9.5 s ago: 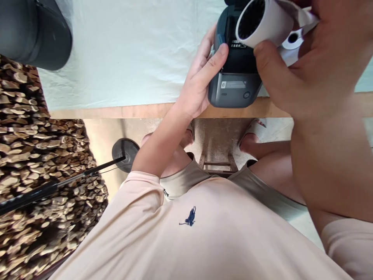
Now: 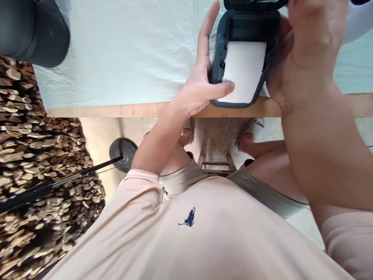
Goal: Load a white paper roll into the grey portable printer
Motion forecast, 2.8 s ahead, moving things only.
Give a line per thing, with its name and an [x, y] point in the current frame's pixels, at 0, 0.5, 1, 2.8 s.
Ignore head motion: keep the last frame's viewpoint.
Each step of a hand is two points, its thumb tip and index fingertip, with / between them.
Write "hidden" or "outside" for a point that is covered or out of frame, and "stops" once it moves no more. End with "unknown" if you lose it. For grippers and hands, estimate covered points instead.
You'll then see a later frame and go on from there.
grey portable printer: [244, 56] [243, 56] [238, 62] [243, 63]
white paper roll with narrow core: [245, 61] [240, 82] [231, 94] [246, 59]
right hand: outside [271, 56]/outside [251, 75]/outside outside

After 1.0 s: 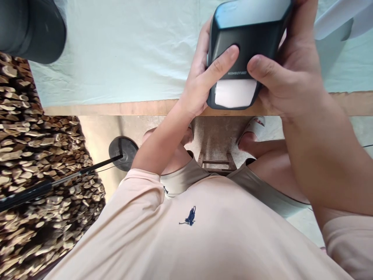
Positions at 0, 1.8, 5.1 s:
white paper roll with narrow core: [235, 92] [251, 54] [312, 31]
white paper roll with wide black core: [343, 16] hidden [274, 24]
left hand: [231, 53]/outside [217, 44]/[237, 41] [238, 31]/[262, 7]
right hand: [258, 70]/outside outside [279, 45]/[275, 10]

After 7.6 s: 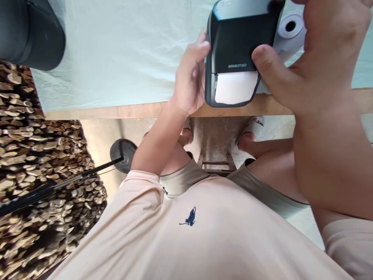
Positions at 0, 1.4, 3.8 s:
white paper roll with wide black core: [235, 86] [243, 53] outside
left hand: [214, 47]/[235, 14] [221, 46]/[242, 5] [222, 40]/[243, 24]
right hand: [262, 63]/[275, 2] [287, 3]/outside unknown

